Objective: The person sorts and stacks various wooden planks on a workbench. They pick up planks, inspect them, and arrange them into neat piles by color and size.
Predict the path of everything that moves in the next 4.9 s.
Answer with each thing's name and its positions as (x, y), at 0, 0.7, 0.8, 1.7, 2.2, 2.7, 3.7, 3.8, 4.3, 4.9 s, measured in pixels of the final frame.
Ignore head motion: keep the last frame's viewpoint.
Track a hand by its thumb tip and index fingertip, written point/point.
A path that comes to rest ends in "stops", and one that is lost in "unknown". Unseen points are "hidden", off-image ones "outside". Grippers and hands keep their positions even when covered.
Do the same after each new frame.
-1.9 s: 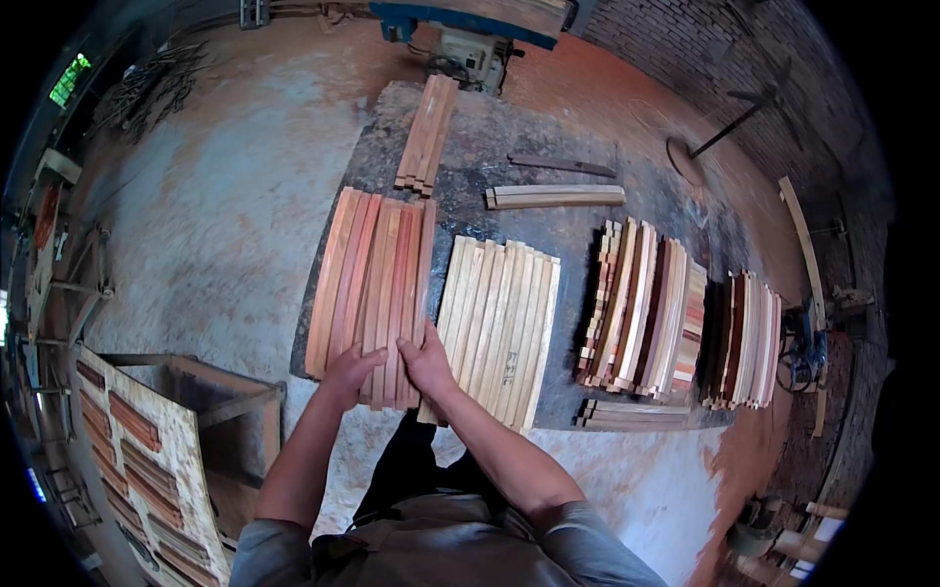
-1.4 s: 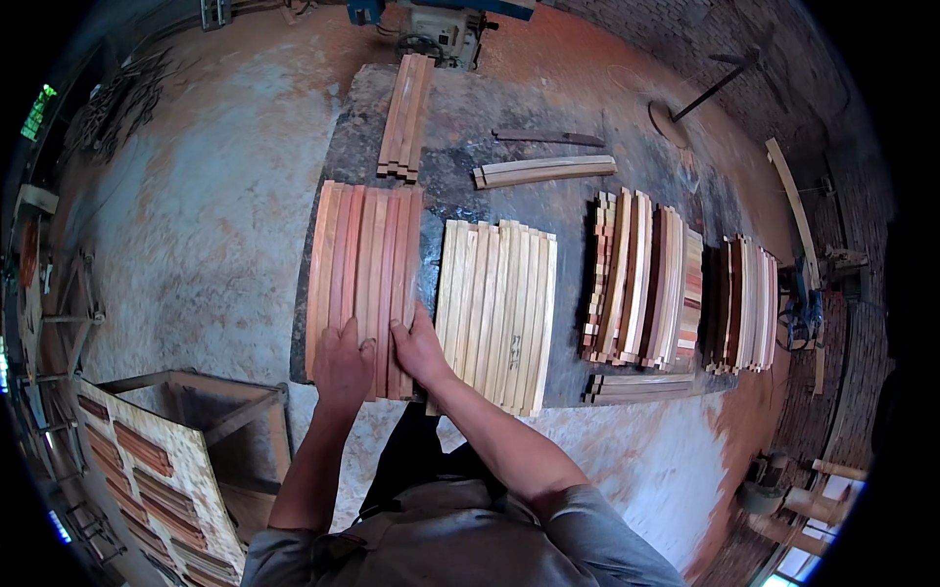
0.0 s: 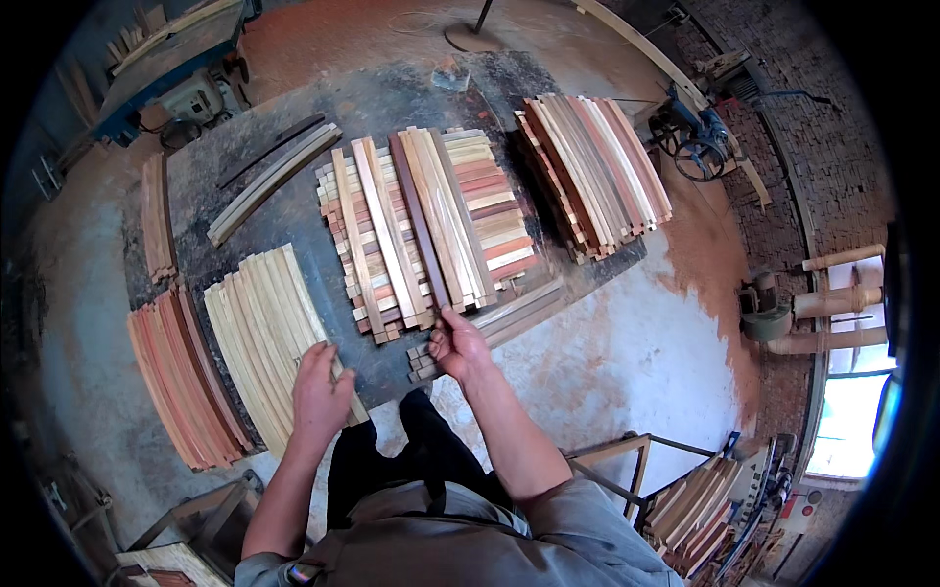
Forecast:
dark red-brown slat: (419, 220) (276, 269) (217, 317) (208, 371) stops
tan slats with a hole: (430, 217) (430, 217) (430, 217) (428, 218) (434, 227) (426, 251) (432, 237) (436, 243) (444, 251) (443, 250)
gray-brown slats: (464, 213) (464, 213) (464, 213) (464, 213) (464, 213) (464, 213) (483, 208) (474, 221) (485, 237) (464, 248)
left hand: (346, 373)/(332, 347) (309, 354)/(307, 345) (260, 388)/(250, 379) (249, 396)/(219, 377) (361, 373)/(342, 349) (436, 334)/(433, 334) (440, 333)/(436, 327) (441, 334)/(438, 330) (447, 339)/(447, 338) (466, 339)/(468, 332)
right hand: (446, 305)/(443, 317) (466, 354)/(463, 361) (473, 348)/(470, 357) (468, 296)/(459, 300) (454, 305)/(446, 307) (474, 317)/(487, 299) (473, 311)/(501, 275) (469, 314)/(502, 273) (504, 291)/(495, 297) (490, 332)/(486, 311)

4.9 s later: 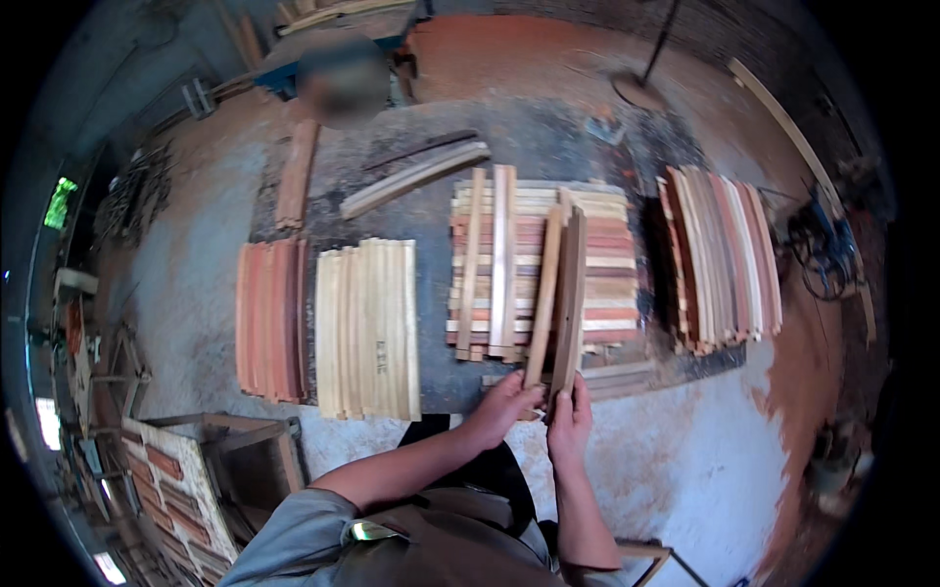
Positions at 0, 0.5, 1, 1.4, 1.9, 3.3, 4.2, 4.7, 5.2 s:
tan slats with a hole: (546, 296) (526, 316) (517, 298) (504, 278) (499, 273) (413, 292) (334, 205) (300, 175) (309, 171)
gray-brown slats: (570, 301) (540, 325) (529, 304) (512, 279) (510, 273) (430, 291) (342, 201) (312, 171) (318, 168)
left hand: (539, 387)/(545, 381) (528, 396)/(537, 389) (502, 409)/(503, 399) (474, 395)/(454, 358) (466, 383)/(454, 353) (424, 401)/(436, 386) (336, 263)/(324, 249) (310, 211)/(292, 203) (314, 209)/(294, 206)
right hand: (564, 390)/(569, 368) (549, 365)/(537, 360) (525, 333)/(499, 328) (518, 302)/(465, 295) (515, 297)/(472, 291) (411, 343)/(411, 338) (573, 355)/(588, 338) (583, 370)/(603, 354) (575, 368)/(602, 348)

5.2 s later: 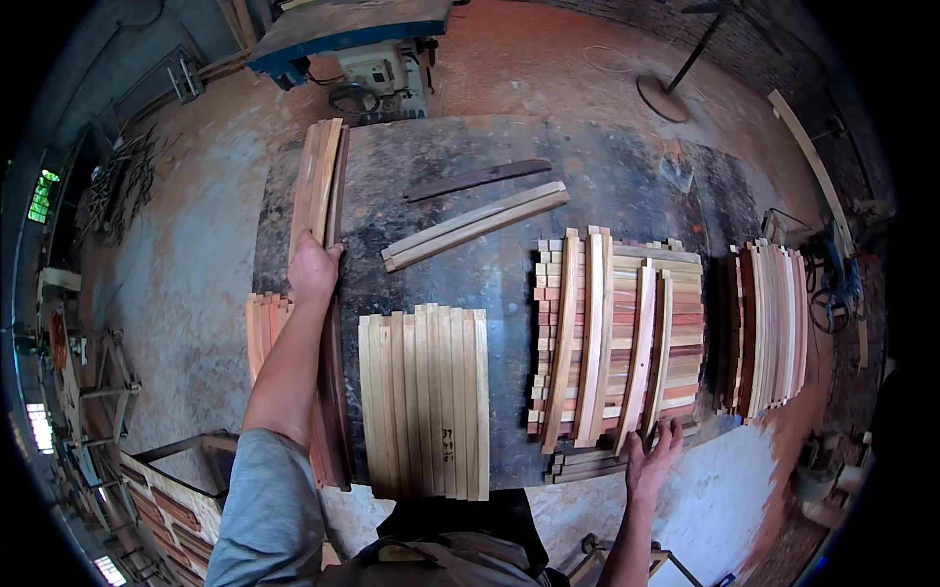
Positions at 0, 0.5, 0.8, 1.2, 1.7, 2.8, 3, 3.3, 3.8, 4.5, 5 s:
tan slats with a hole: (325, 188) (304, 204) (321, 211) (347, 216) (368, 244) (380, 194) (372, 216) stops
pale yellow slat: (660, 355) (660, 355) (660, 355) (660, 355) (660, 355) (660, 355) (660, 351) (674, 363) (580, 404) (509, 397) (504, 399)
left hand: (338, 247)/(311, 242) (299, 233)/(312, 245) (310, 246)/(324, 258) (333, 261)/(346, 276) (354, 300)/(360, 300) (389, 263)/(375, 234) (435, 318)/(425, 285) (527, 442)/(530, 413) (575, 465)/(567, 430) (495, 437)/(480, 414) (491, 430)/(478, 403)
right hand: (636, 439)/(664, 421) (628, 432)/(664, 412) (620, 430)/(666, 410) (616, 427)/(667, 406) (615, 425)/(664, 404) (610, 434)/(658, 413) (615, 433)/(656, 412) (649, 430)/(648, 422) (568, 498)/(575, 470) (639, 438)/(649, 421) (579, 445)/(603, 416)

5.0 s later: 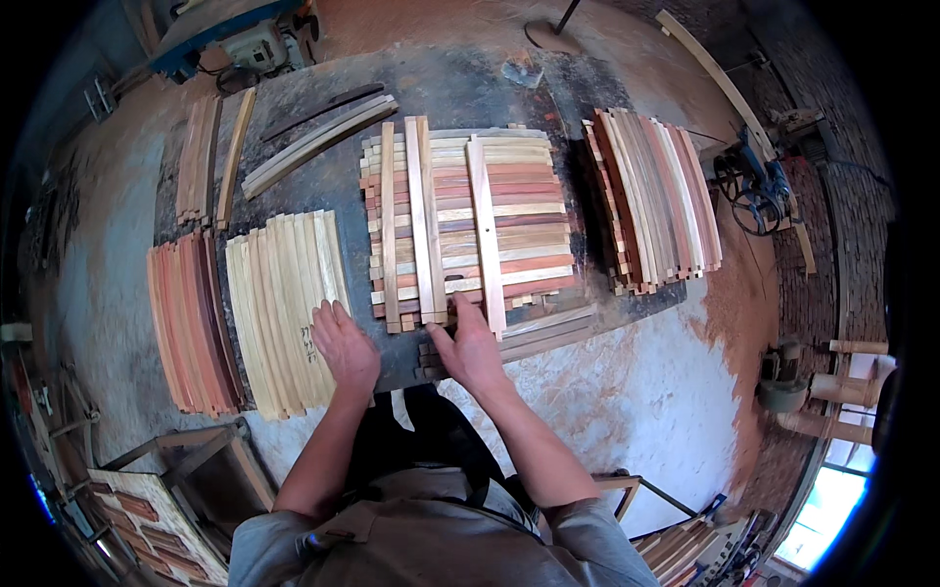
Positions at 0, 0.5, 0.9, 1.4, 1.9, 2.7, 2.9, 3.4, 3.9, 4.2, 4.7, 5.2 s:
tan slat: (432, 219) (443, 222) (444, 254) (367, 182) (234, 156) stops
pale pink slats with holes: (488, 236) (488, 236) (488, 236) (488, 236) (488, 236) (488, 241) (486, 231) (431, 222) (433, 252) (438, 260) (453, 269) (449, 267)
tan slat: (389, 226) (389, 226) (389, 226) (389, 226) (389, 226) (389, 226) (389, 226) (390, 222) (394, 251) (392, 258) (317, 219) (240, 152)
left hand: (356, 332)/(335, 302) (378, 338)/(364, 306) (429, 330)/(425, 310) (350, 281)/(351, 271) (232, 207)/(224, 208) (287, 242)/(277, 222) (359, 300)/(349, 277) (395, 313)/(386, 287) (401, 337)/(405, 318) (396, 337)/(404, 325) (301, 287)/(321, 291) (234, 215)/(222, 210)
right hand: (434, 326)/(457, 294) (454, 308)/(446, 312) (456, 343)/(437, 348) (514, 337)/(503, 337) (503, 330)/(524, 310) (488, 309)/(479, 304) (479, 304)/(472, 304) (419, 307)/(455, 273) (444, 336)/(434, 320) (459, 351)/(438, 334) (469, 335)/(444, 345) (461, 344)/(443, 351)

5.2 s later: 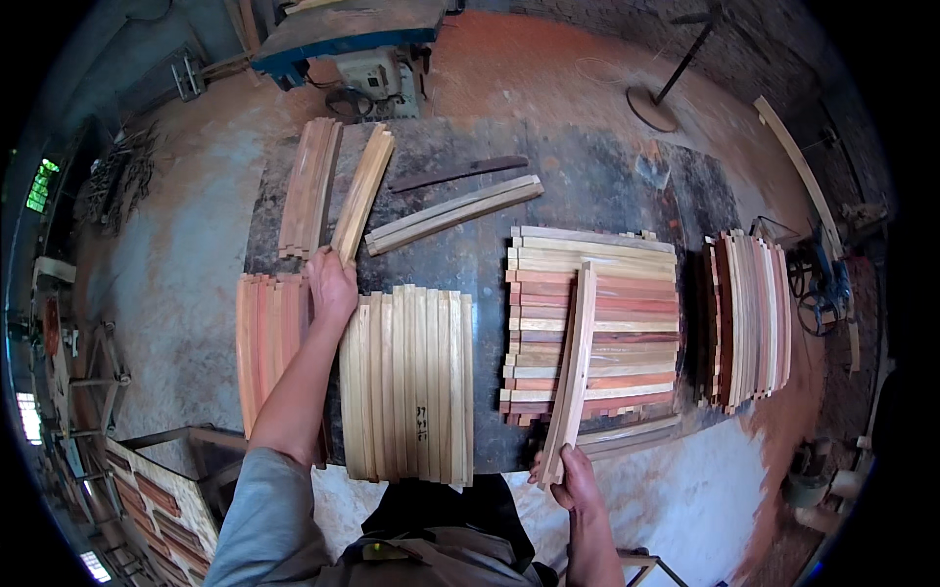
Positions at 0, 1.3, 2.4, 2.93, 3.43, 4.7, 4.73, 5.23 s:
pale pink slats with holes: (573, 371) (521, 373) (636, 427) (625, 437) (635, 436) (647, 409) (647, 409) (646, 423)
red slats: (595, 404) (595, 404) (595, 404) (597, 409) (593, 421) (247, 361) (247, 358) (255, 381)
left hand: (350, 263)/(336, 254) (539, 435)/(539, 417) (525, 413)/(531, 397) (528, 415)/(533, 402) (520, 436)/(528, 425) (268, 418)/(256, 412) (262, 415)/(251, 410) (321, 393)/(301, 373)
right hand: (568, 444)/(547, 445) (517, 483)/(543, 446) (593, 472)/(596, 469) (584, 477)/(586, 476) (592, 475)/(595, 472) (608, 470)/(611, 456) (607, 469)/(610, 455) (601, 481)/(607, 467)

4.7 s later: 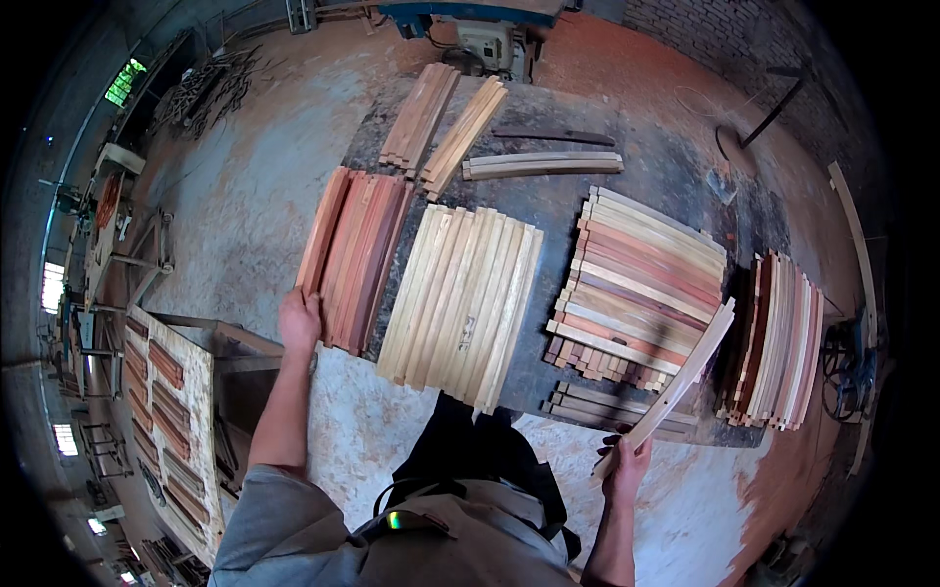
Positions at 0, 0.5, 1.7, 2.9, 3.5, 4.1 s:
pale pink slats with holes: (673, 392) (670, 409) (651, 433) (646, 438) (653, 432) (684, 376)
cream slat: (613, 346) (613, 346) (611, 400) (611, 363) stops
orange slat with a dark knot: (620, 333) (620, 333) (620, 333) (619, 336) (614, 334) (611, 377)
left hand: (314, 294)/(304, 289) (384, 279)/(372, 256) (542, 413)/(538, 420) (545, 314)/(528, 299) (542, 296)/(541, 293) (547, 383)/(554, 369)
right hand: (624, 437)/(629, 426) (613, 450)/(622, 440) (606, 452)/(606, 447) (593, 460)/(598, 453) (602, 455)/(606, 448) (646, 393)/(639, 375)

